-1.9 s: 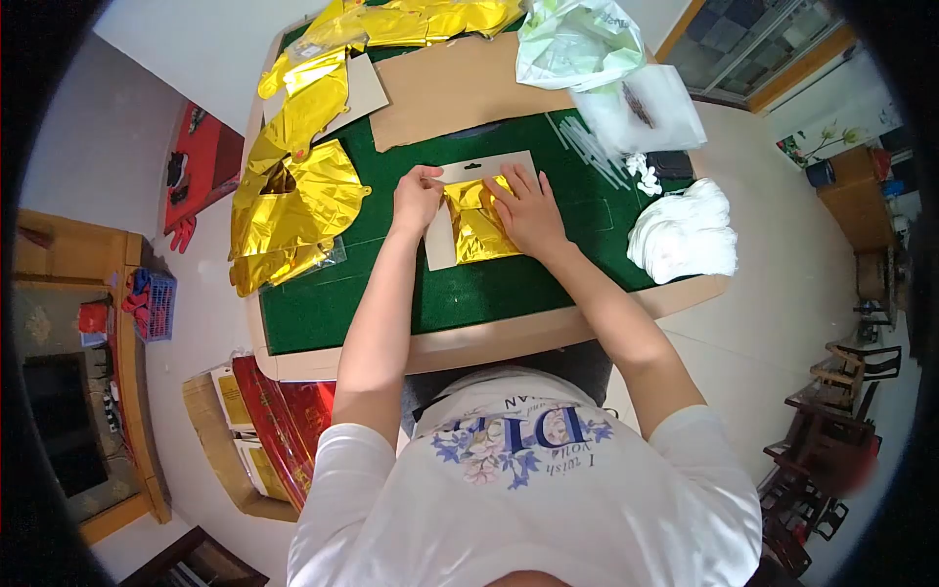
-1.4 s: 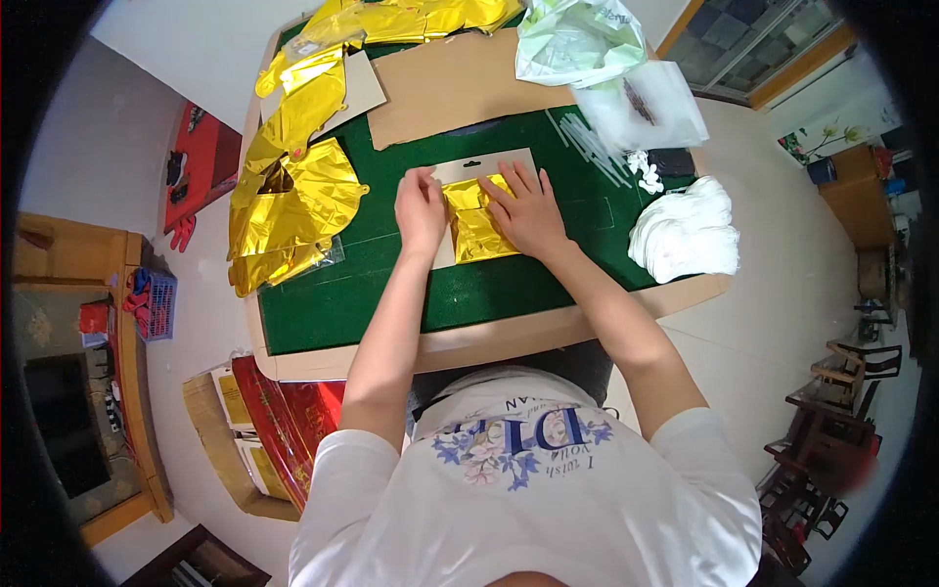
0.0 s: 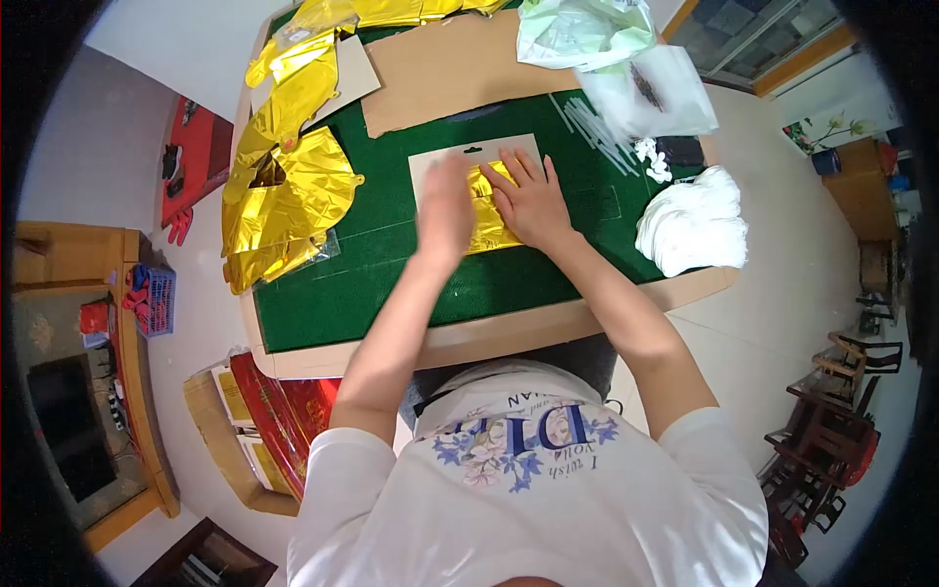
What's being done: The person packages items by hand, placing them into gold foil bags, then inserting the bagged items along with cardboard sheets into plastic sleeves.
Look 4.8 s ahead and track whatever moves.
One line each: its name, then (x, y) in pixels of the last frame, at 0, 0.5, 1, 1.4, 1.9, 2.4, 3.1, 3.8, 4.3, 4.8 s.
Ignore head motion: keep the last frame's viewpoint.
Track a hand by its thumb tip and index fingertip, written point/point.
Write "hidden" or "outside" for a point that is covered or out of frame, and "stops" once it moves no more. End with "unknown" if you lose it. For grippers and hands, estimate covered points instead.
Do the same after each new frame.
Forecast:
cardboard sheet with hang slot: (478, 195) (478, 195) (478, 195) (482, 197) (477, 160) (561, 104) (568, 270) (513, 222) (501, 211) (499, 211)
left hand: (461, 189)/(463, 161) (456, 196)/(435, 165) (501, 212)/(484, 177) stops
right hand: (498, 194)/(486, 166) (500, 192)/(488, 164) (512, 169)/(505, 145) (509, 151)/(515, 132) (492, 107)/(497, 100) (635, 106)/(641, 96) (574, 324)/(570, 333) (514, 274)/(508, 297) (513, 251)/(505, 276) (552, 240)/(539, 223)

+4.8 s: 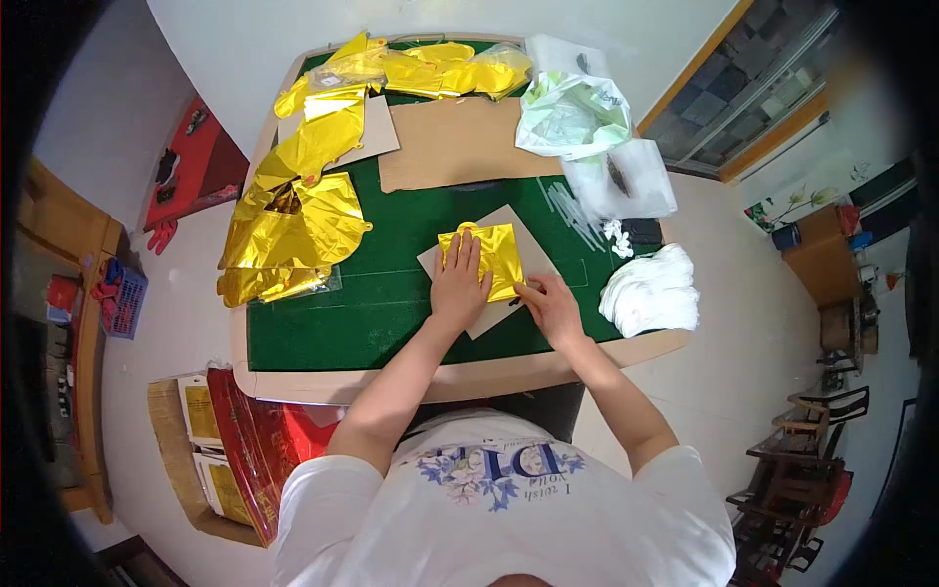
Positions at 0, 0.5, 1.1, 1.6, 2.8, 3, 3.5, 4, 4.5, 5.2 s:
folded gold foil balloon: (481, 264) (490, 266) (493, 274) (503, 238) (502, 266) (499, 277) stops
cardboard sheet with hang slot: (489, 270) (487, 270) (494, 275) (500, 248) (498, 274) stops
left hand: (488, 273)/(475, 239) (482, 289)/(480, 266) (496, 218)/(499, 213) (446, 262)/(437, 261) (466, 235)/(469, 234) (472, 234)/(478, 234) (449, 252)/(444, 237) (451, 249)/(442, 231) (443, 262)/(447, 248) (441, 286)/(456, 271)
right hand: (529, 299)/(520, 284) (539, 282)/(534, 270) (569, 320)/(563, 304) (558, 322)/(554, 305) (559, 302)/(555, 285) (555, 290)/(552, 273) (490, 270)/(485, 243) (488, 269)/(482, 244) stops

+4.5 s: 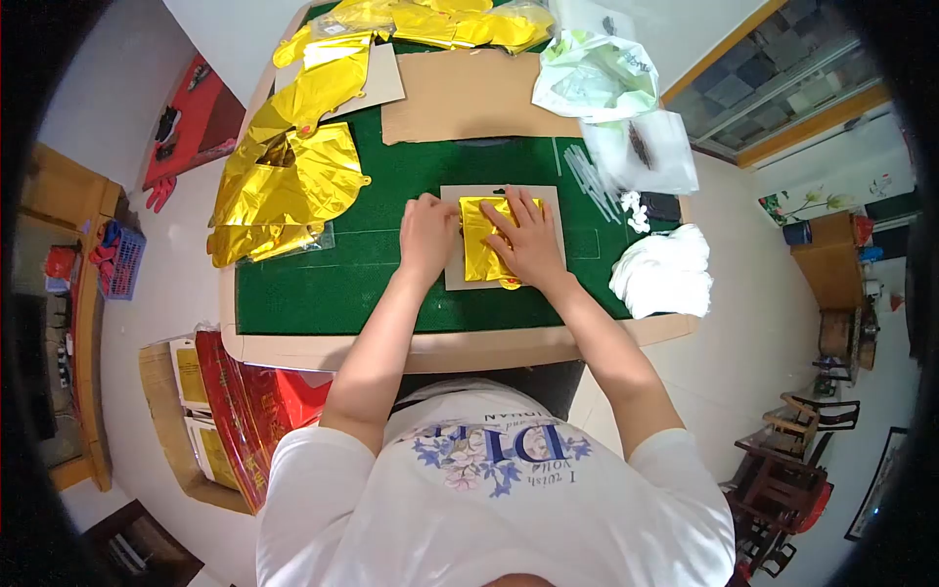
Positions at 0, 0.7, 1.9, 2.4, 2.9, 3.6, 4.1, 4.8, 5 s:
left hand: (445, 222)/(451, 207) (442, 248)/(460, 233) (444, 242)/(460, 231) (435, 249)/(454, 229) (444, 225)/(452, 213) (455, 211)/(459, 205) (454, 239)/(453, 231) (453, 267)/(461, 257) (457, 264)/(457, 256)

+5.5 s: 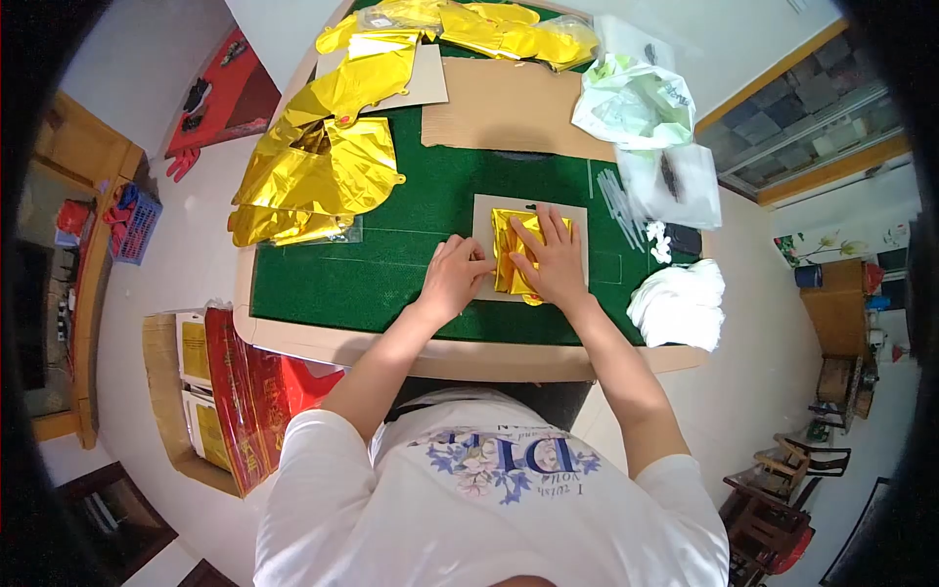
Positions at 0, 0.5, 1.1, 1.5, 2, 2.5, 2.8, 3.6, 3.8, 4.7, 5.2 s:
left hand: (483, 275)/(490, 266) (486, 281)/(489, 274) (489, 267)/(487, 263) (494, 271)/(493, 266) (494, 268)/(495, 265) (501, 274)/(499, 269) (485, 287)/(493, 276) (488, 254)/(484, 236) (477, 260)/(469, 242) (490, 245)/(484, 237) (487, 223)/(479, 206)

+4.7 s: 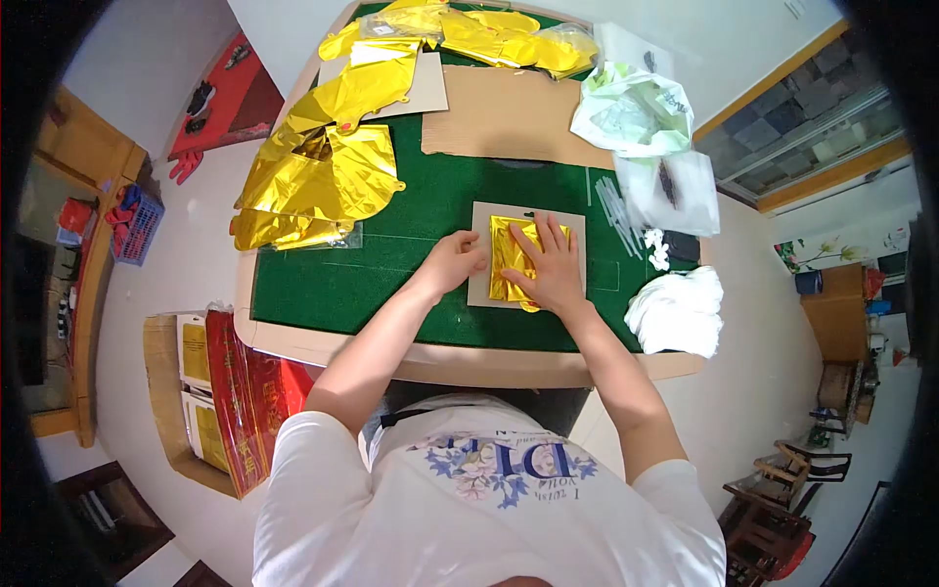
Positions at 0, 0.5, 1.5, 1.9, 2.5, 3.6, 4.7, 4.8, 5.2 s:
left hand: (488, 252)/(482, 244) (485, 230)/(477, 213) (493, 240)/(500, 216) (490, 250)/(491, 217) (527, 266)/(512, 221) (530, 268)/(534, 230) (530, 295)/(543, 238) stops

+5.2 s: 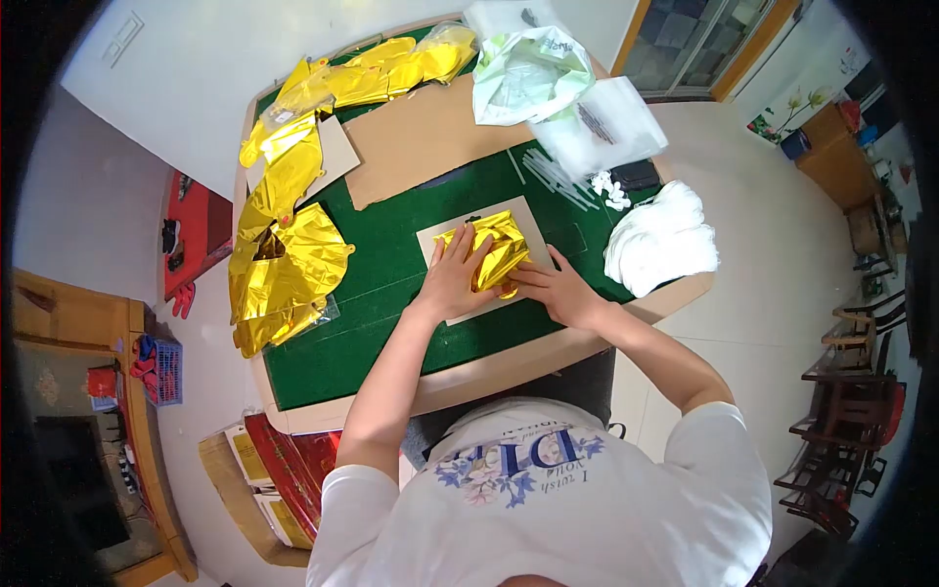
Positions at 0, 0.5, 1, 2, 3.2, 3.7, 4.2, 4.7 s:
left hand: (497, 292)/(489, 236) (500, 292)/(490, 237) (498, 291)/(490, 237) (499, 291)/(489, 238) (493, 275)/(484, 237) (488, 269)/(476, 233) unknown
right hand: (545, 298)/(514, 290) (523, 281)/(508, 267) (561, 291)/(545, 268) (507, 277)/(512, 269) (491, 255)/(490, 228) (500, 258)/(508, 221) (537, 269)/(545, 235) (482, 247)/(484, 216)

